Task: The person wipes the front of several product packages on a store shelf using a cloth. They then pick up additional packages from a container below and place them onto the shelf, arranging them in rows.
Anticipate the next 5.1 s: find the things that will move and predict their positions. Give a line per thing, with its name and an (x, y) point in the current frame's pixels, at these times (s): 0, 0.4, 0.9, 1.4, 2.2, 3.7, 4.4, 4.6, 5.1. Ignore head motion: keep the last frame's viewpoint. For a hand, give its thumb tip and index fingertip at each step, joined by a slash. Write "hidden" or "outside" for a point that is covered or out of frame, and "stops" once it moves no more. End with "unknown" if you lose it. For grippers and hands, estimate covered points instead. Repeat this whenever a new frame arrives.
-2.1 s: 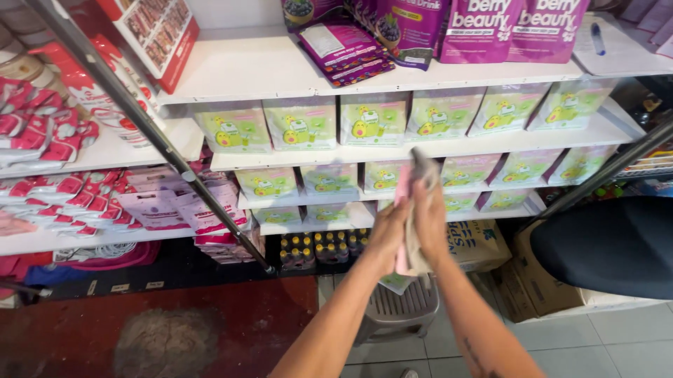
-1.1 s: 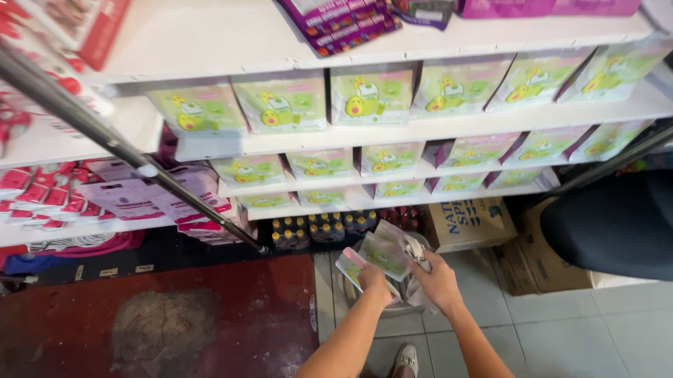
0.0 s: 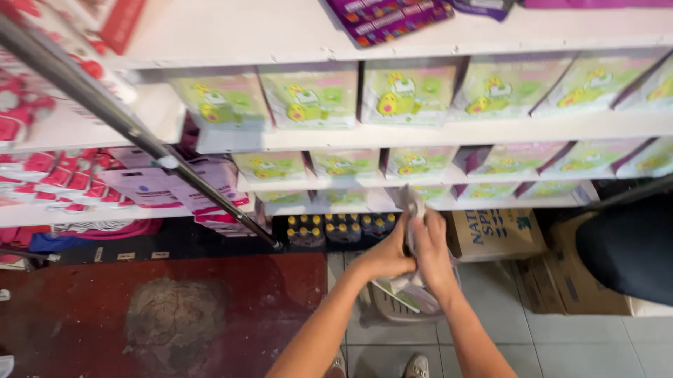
beige cloth: (414, 236) (306, 26) outside stops
pair of pink-green avocado pouches: (407, 251) (407, 251) (405, 242) (427, 244) (432, 244) outside outside outside outside
left hand: (416, 262)/(408, 201) (313, 43)/outside (323, 119)/(320, 88) (389, 271)/(398, 260) (403, 266)/(401, 270) (586, 247)/(559, 202) (593, 234)/(540, 190) (605, 235)/(550, 185) (619, 213)/(570, 183)
right hand: (415, 223)/(419, 205) (338, 80)/(360, 17) (415, 262)/(424, 241) (438, 267)/(449, 250) (453, 257)/(449, 254) outside outside outside outside

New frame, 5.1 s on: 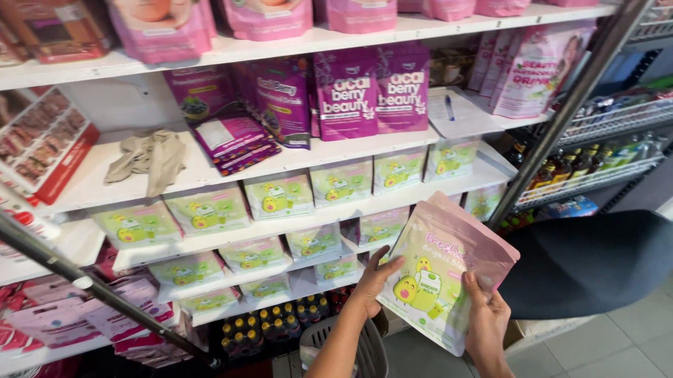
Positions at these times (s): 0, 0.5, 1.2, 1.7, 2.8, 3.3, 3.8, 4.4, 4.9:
pair of pink-green avocado pouches: (444, 273) (510, 224) (502, 177) (505, 170) (490, 162) (490, 155) (485, 159) (490, 152) (480, 152)
left hand: (401, 260)/(389, 248) (490, 248)/(453, 222) (501, 224)/(471, 183) (502, 215)/(474, 182) (483, 200)/(469, 185) (484, 186)/(476, 169) (480, 191)/(483, 178) (489, 188)/(485, 172) (486, 193)/(477, 177)
right hand: (468, 278)/(467, 274) (534, 229)/(529, 230) (520, 190)/(515, 187) (508, 204)/(532, 177) (495, 204)/(522, 174) (499, 190)/(497, 180) (510, 189)/(504, 182) (505, 187)/(507, 171) (490, 191)/(494, 173)

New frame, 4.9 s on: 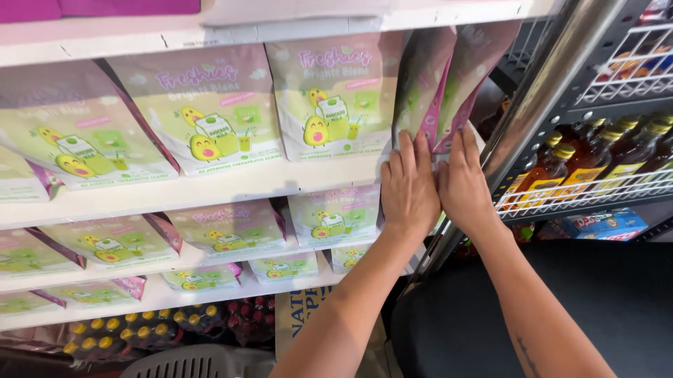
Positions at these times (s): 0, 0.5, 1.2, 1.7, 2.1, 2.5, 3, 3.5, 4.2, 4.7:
pair of pink-green avocado pouches: (447, 84) (417, 60) stops
pink-green avocado pouch: outside outside outside outside outside outside (86, 330) outside outside outside
left hand: (434, 169)/(417, 132) (407, 226)/(402, 166) (187, 355)/(175, 292) outside outside outside outside outside outside outside
right hand: (445, 166)/(459, 126) (431, 210)/(444, 157) (262, 336)/(270, 280) outside outside outside/(163, 358) (71, 370)/(133, 302) outside outside outside/(4, 140)

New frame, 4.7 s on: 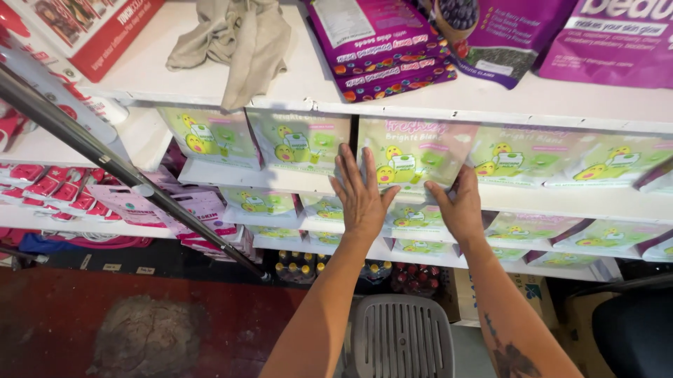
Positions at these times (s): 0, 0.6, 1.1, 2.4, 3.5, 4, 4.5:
beige cloth: (236, 42) (236, 42) (236, 42) (254, 50) (415, 316) (460, 349) (451, 363)
pink-green avocado pouch: (412, 155) (417, 161) (416, 172) stops
left hand: (400, 188)/(366, 149) (399, 201)/(355, 163) (366, 190)/(324, 149) (247, 82)/(231, 59) (407, 321)/(394, 299) (466, 328)/(462, 319) (446, 323)/(433, 333)
right hand: (428, 185)/(451, 167) (431, 201)/(469, 174) (411, 196)/(444, 168) (290, 121)/(283, 98) (454, 306)/(438, 295) (492, 332)/(470, 309) (550, 344)/(550, 322)

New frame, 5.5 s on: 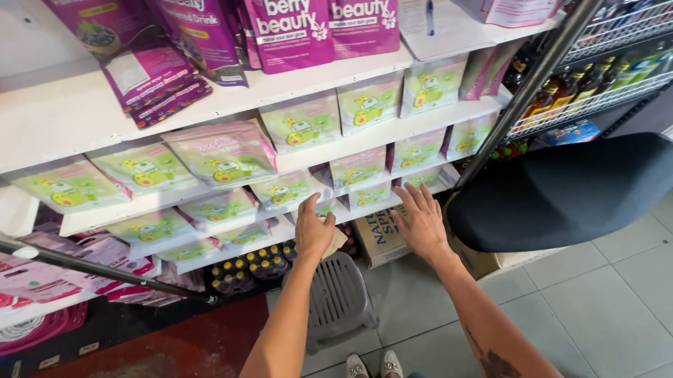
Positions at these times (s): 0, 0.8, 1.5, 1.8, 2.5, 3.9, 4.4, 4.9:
beige cloth: (332, 242) (363, 221) (322, 205) (342, 213) (366, 193) (293, 284) (278, 320) (330, 242)
pink-green avocado pouch: (417, 150) (417, 150) (417, 150) (417, 150) (411, 157) (309, 256) (302, 293) (325, 290)
pink-green avocado pouch: (359, 168) (359, 168) (359, 168) (359, 168) (359, 168) hidden (296, 269) (315, 274)
left hand: (331, 214)/(317, 194) (358, 197)/(341, 179) (342, 184)/(316, 178) (360, 190)/(343, 181) (390, 175)/(379, 167) (285, 266)/(282, 270) (278, 302)/(265, 295) (333, 226)/(332, 219)
right hand: (394, 214)/(400, 188) (419, 193)/(420, 168) (389, 175)/(405, 157) (410, 162)/(430, 150) (427, 152)/(434, 146) (323, 239)/(319, 239) (314, 292)/(319, 256) (363, 220)/(383, 200)

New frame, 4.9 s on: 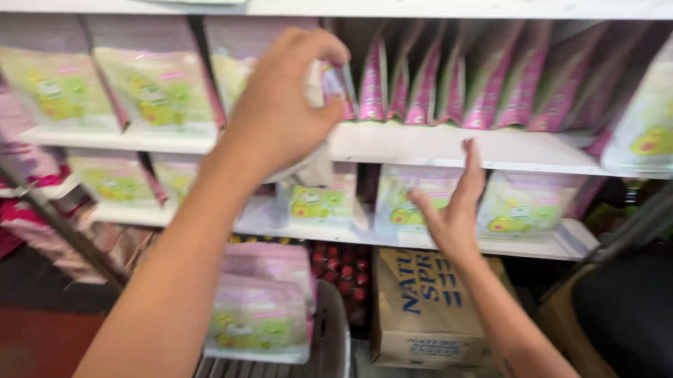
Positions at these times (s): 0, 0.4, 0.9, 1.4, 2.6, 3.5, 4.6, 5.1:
beige cloth: (313, 147) (507, 158) (518, 144) (510, 139) (252, 141) (364, 159) (346, 167) (277, 166)
pink-green avocado pouch: (647, 116) outside outside (584, 66) (457, 78) (432, 85) (433, 123) (402, 184)
pink-green avocado pouch: (240, 68) (240, 68) (240, 68) (240, 68) (257, 74) hidden hidden hidden
left hand: (334, 98)/(334, 62) (555, 124)/(553, 111) (542, 106)/(531, 100) (545, 88)/(522, 91) (271, 121)/(249, 110) (386, 128)/(364, 98) (399, 134)/(380, 88) (329, 74)/(317, 75)
right hand: (412, 192)/(474, 143) (599, 137)/(632, 138) (615, 129)/(630, 131) (534, 116)/(542, 119) (377, 118)/(391, 97) (455, 110)/(465, 110) (444, 139)/(468, 112) (426, 162)/(437, 145)

